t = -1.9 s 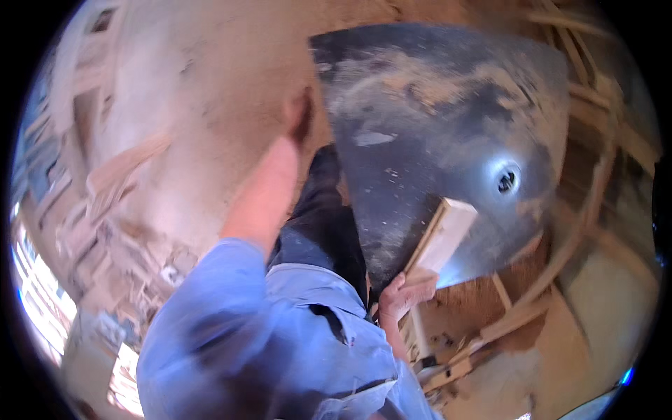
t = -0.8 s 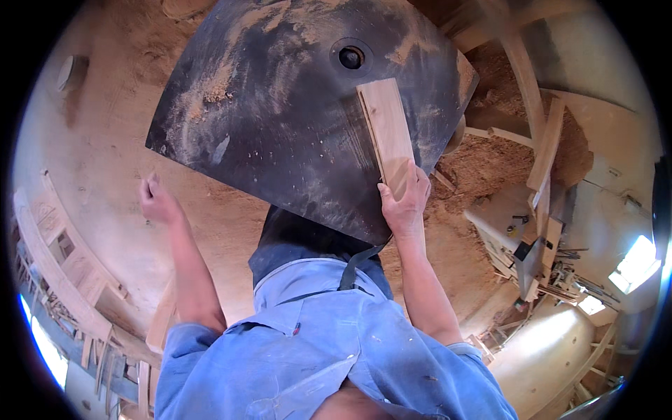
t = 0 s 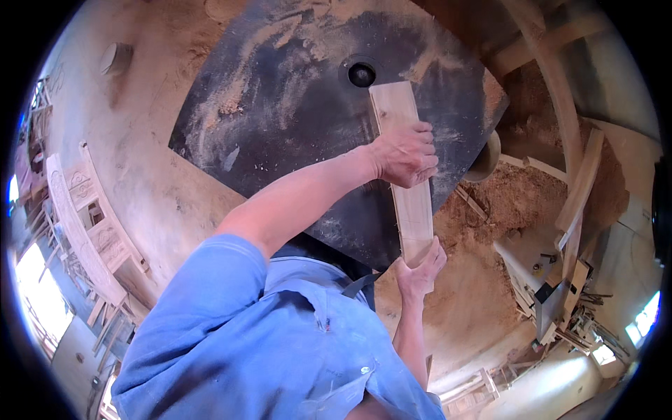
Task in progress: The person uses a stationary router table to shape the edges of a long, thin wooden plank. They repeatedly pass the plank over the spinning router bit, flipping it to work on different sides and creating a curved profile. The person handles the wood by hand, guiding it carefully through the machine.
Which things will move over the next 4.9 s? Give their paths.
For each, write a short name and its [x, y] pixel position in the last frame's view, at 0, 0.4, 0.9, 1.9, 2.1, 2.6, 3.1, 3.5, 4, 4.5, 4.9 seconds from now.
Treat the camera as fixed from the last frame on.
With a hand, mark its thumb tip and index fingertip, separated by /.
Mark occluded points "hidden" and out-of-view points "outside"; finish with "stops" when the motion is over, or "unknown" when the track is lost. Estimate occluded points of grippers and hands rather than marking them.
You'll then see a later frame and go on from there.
long pale wooden plank with a grooved edge: [410, 176] [410, 173] [403, 171] [390, 195] [395, 208] [414, 231] [399, 227] [391, 200] [359, 199] [268, 171] [262, 180]
left hand: [428, 172]/[419, 167] [427, 154]/[416, 151] [420, 151]/[411, 150] [387, 157]/[389, 128] [388, 145]/[399, 152] [426, 226]/[416, 190] [405, 203]/[404, 178] [373, 229]/[380, 204] [362, 192]/[374, 180] [219, 135]/[227, 115] [213, 136]/[221, 115]
right hand: [403, 257]/[438, 235] [399, 264]/[436, 238] [383, 265]/[424, 240] [381, 282]/[404, 249] [396, 314]/[390, 275] [398, 296]/[395, 271] [387, 291]/[390, 273] [389, 261]/[405, 241] [320, 275]/[322, 259] [298, 201]/[300, 197] [282, 209]/[285, 205]

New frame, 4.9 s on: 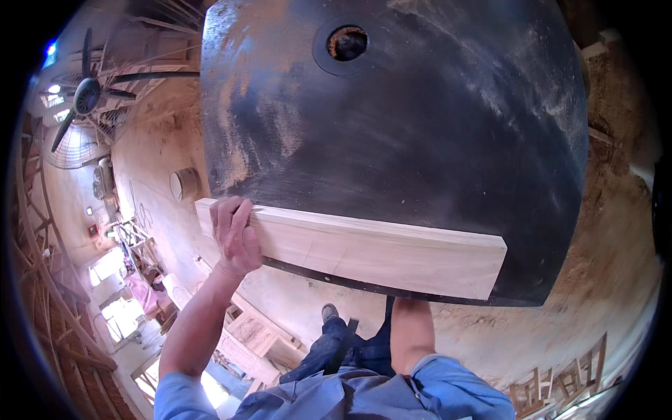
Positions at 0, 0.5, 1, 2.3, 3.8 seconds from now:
long pale wooden plank with a grooved edge: [338, 248] [345, 255] [313, 231] [491, 229] [476, 178]
left hand: [253, 227]/[249, 201] [242, 232]/[242, 208] [233, 224]/[229, 196] [489, 214]/[498, 195] [463, 131]/[455, 126]
right hand: [404, 254]/[406, 248] [415, 255]/[418, 250] [396, 238]/[400, 233] [492, 312]/[516, 285] [499, 281]/[520, 246]

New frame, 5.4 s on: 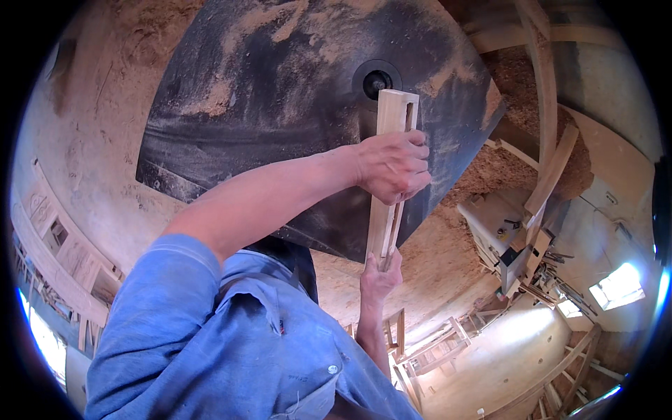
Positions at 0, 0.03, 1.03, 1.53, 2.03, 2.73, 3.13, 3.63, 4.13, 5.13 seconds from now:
long pale wooden plank with a grooved edge: [388, 187] [389, 187] [384, 189] [388, 183] [382, 183] [372, 184] [366, 184] [375, 205] [425, 202] [385, 183]
left hand: [412, 188]/[408, 181] [412, 188]/[407, 181] [407, 188]/[406, 180] [411, 179]/[403, 173] [407, 178]/[399, 174] [391, 176]/[388, 172] [385, 175]/[391, 169] [375, 229]/[397, 214] [394, 259]/[385, 244] [414, 177]/[402, 173]
right hand: [369, 255]/[389, 243] [369, 256]/[388, 243] [358, 261]/[395, 243] [359, 257]/[393, 238] [353, 260]/[387, 238] [354, 260]/[385, 236] [352, 260]/[383, 237] [398, 269]/[421, 259] [357, 265]/[400, 261] [353, 267]/[378, 247]

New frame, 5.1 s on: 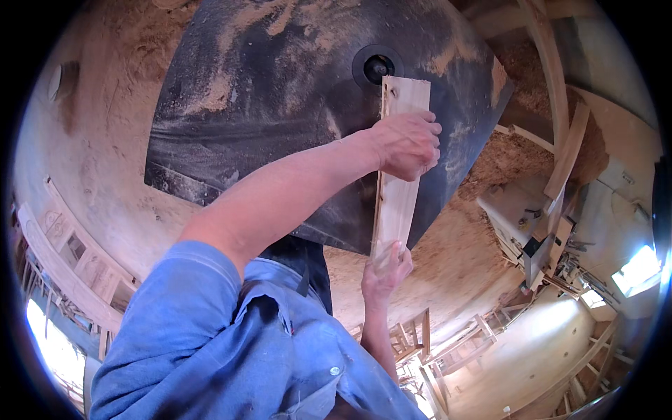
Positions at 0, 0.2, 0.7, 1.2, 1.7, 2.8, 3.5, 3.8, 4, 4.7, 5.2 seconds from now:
long pale wooden plank with a grooved edge: [399, 173] [397, 174] [392, 174] [379, 173] [395, 187] [396, 179] [404, 174] [404, 173] [400, 174] [385, 177] [377, 176]
left hand: [428, 164]/[414, 161] [427, 162]/[414, 160] [419, 161]/[406, 159] [405, 156]/[391, 155] [416, 183]/[408, 177] [425, 172]/[408, 169] [424, 167]/[421, 156] [426, 163]/[418, 155] [422, 160]/[413, 155] [401, 162]/[399, 156] [385, 161]/[399, 151]
right hand: [372, 264]/[397, 241] [369, 264]/[395, 242] [366, 266]/[392, 242] [370, 263]/[389, 240] [387, 281]/[402, 254] [385, 268]/[399, 257] [383, 263]/[415, 240] [380, 263]/[413, 240] [377, 264]/[408, 241] [384, 263]/[404, 240] [391, 252]/[405, 237]

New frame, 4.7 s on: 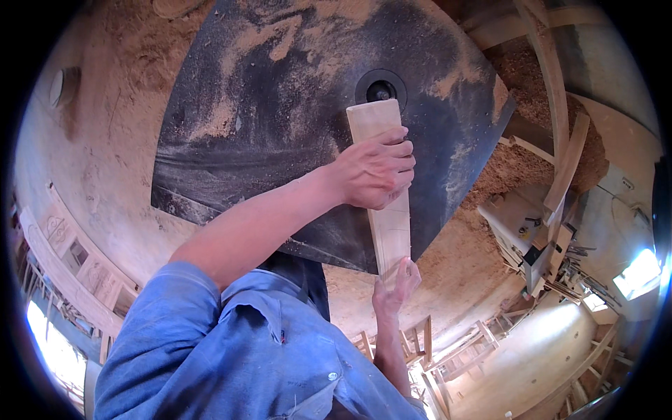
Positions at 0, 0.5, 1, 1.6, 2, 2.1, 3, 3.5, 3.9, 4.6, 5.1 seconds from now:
long pale wooden plank with a grooved edge: [386, 197] [378, 196] [362, 221] [346, 224] [350, 222] [350, 219] [372, 218] [368, 209] [366, 192] [340, 100] [233, 52]
left hand: [402, 185]/[400, 179] [386, 184]/[400, 174] [314, 181]/[315, 157] [334, 221]/[335, 204] [344, 222]/[338, 204] [343, 223]/[338, 201] [340, 121]/[329, 89] [345, 111]/[336, 80] [329, 73]/[319, 41] outside [128, 10]/[129, 10]
right hand: [385, 278]/[405, 257] [392, 268]/[406, 254] [398, 284]/[417, 269] [395, 285]/[402, 281] [385, 287]/[400, 273] [384, 286]/[403, 268] [375, 290]/[393, 276] [369, 292]/[386, 275] [375, 273]/[382, 260] [374, 198]/[385, 177] [301, 107]/[297, 83]

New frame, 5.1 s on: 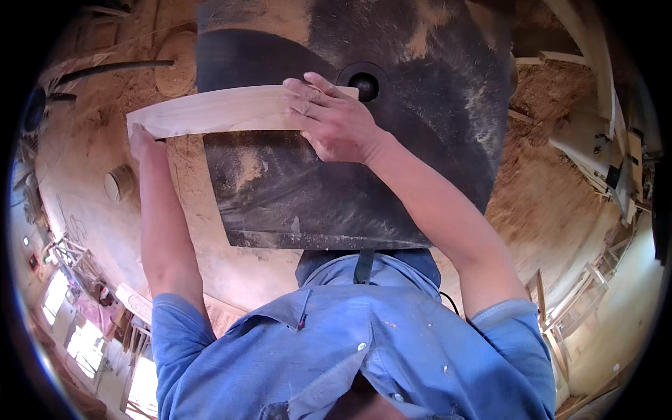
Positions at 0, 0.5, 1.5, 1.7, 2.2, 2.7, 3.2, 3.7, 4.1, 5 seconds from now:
long pale wooden plank with a grooved edge: [239, 109] [115, 270] [426, 191] [427, 191] [420, 177] [388, 141] [346, 113] [275, 112] [221, 193] [448, 212]
right hand: [308, 130]/[290, 115] [395, 205]/[382, 167] [465, 251]/[477, 231] [466, 254]/[477, 234] [463, 244]/[473, 225] [446, 208]/[451, 191] [418, 170]/[417, 150] [346, 138]/[333, 123] [348, 184]/[336, 161] [532, 250]/[529, 235]

